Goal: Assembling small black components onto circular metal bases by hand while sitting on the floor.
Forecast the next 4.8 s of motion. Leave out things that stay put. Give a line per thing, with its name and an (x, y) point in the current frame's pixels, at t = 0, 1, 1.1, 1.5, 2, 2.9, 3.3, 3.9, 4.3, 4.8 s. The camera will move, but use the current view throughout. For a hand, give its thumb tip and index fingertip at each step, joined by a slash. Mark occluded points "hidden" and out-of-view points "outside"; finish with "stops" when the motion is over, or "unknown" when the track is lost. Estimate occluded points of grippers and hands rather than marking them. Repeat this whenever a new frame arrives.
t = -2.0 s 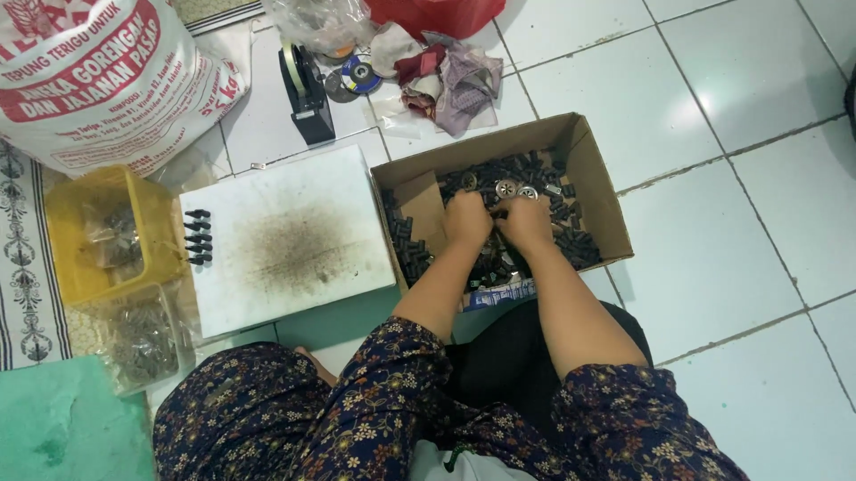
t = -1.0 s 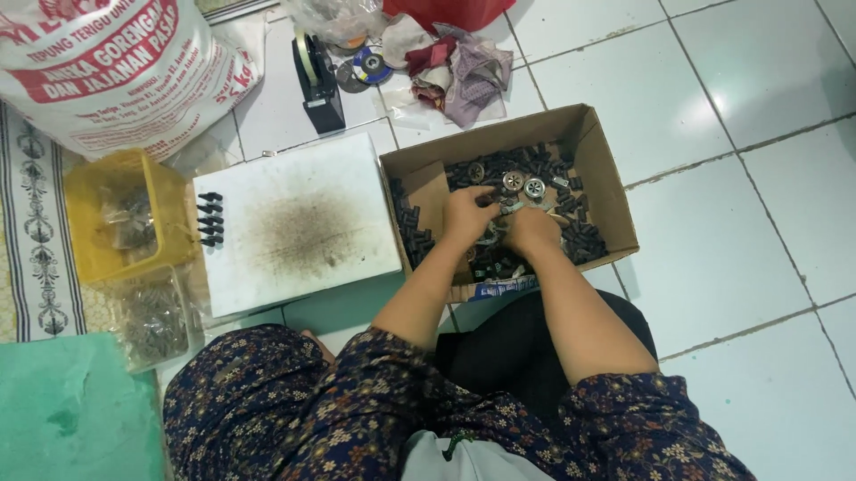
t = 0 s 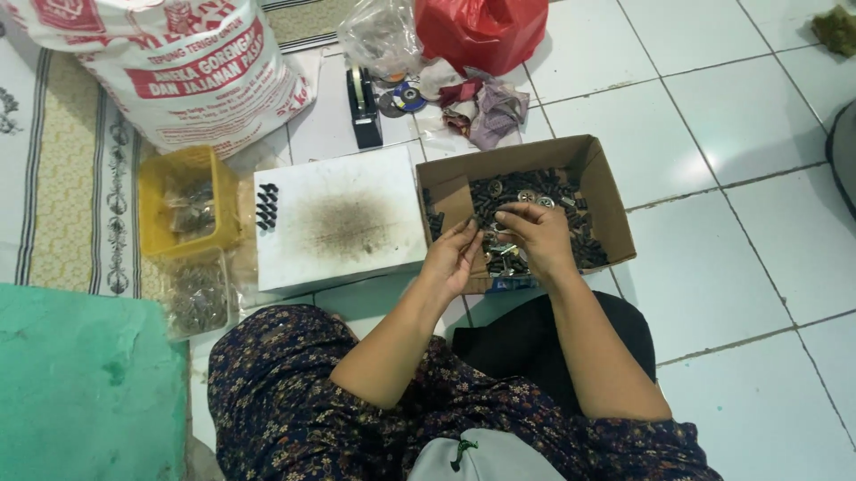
small black plastic component: (483, 223) (419, 222) (419, 222) (426, 224) (425, 226) (434, 229) (441, 229) (441, 234) (438, 229) (384, 238)
left hand: (471, 225)/(470, 220) (416, 227)/(422, 223) (417, 226)/(423, 223) (422, 226)/(428, 225) (422, 230)/(427, 228) (435, 232)/(436, 225) (440, 233)/(440, 225) (441, 238)/(442, 231) (431, 235)/(436, 227) (384, 239)/(388, 230)
right hand: (497, 218)/(503, 209) (426, 228)/(428, 217) (428, 228)/(426, 217) (436, 225)/(437, 214) (432, 227)/(433, 215) (445, 231)/(441, 219) (448, 231)/(451, 220) (449, 238)/(448, 225) (445, 221)/(446, 218) (388, 233)/(391, 230)

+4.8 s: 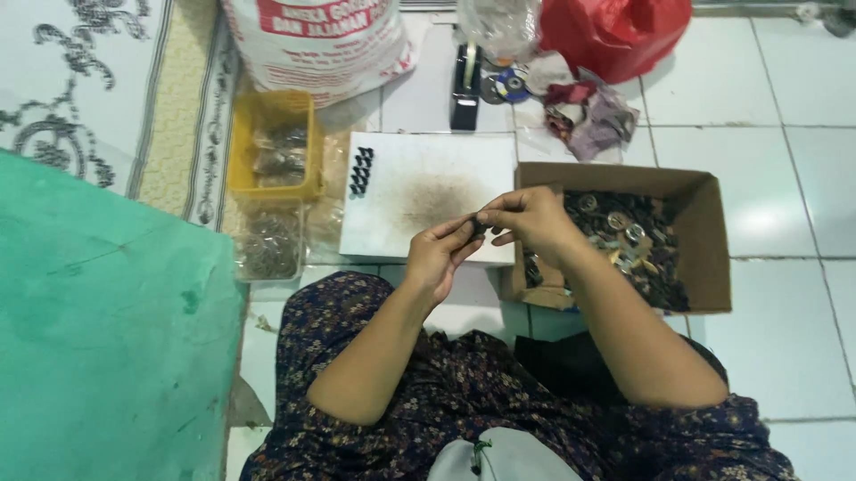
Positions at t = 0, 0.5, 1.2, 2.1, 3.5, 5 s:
small black plastic component: (477, 224) (399, 187) (369, 149) (371, 163) stops
left hand: (471, 225)/(473, 217) (400, 208)/(397, 200) (390, 193)/(387, 185) (397, 195)/(392, 186) (557, 243)/(557, 241) (589, 229)/(577, 234)
right hand: (482, 220)/(483, 218) (403, 192)/(406, 184) (377, 154)/(378, 147) (396, 164)/(398, 150) (604, 254)/(598, 247) (587, 240)/(591, 228)

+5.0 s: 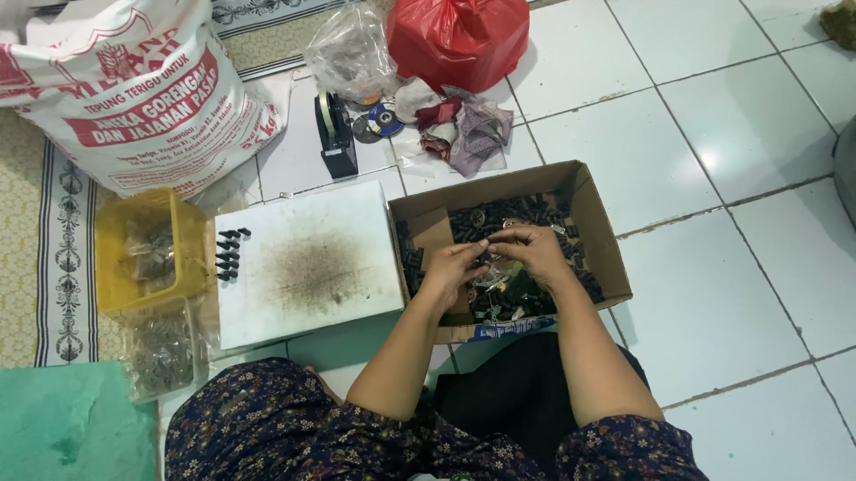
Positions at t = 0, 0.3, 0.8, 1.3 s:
small black plastic component: (486, 247) (485, 251) (480, 250) (445, 279)
left hand: (488, 242)/(484, 246) (485, 247)/(483, 250) (485, 258)/(480, 239) (457, 289)/(449, 271)
right hand: (493, 252)/(496, 237) (495, 254)/(495, 239) (515, 241)/(519, 234) (487, 260)/(494, 252)

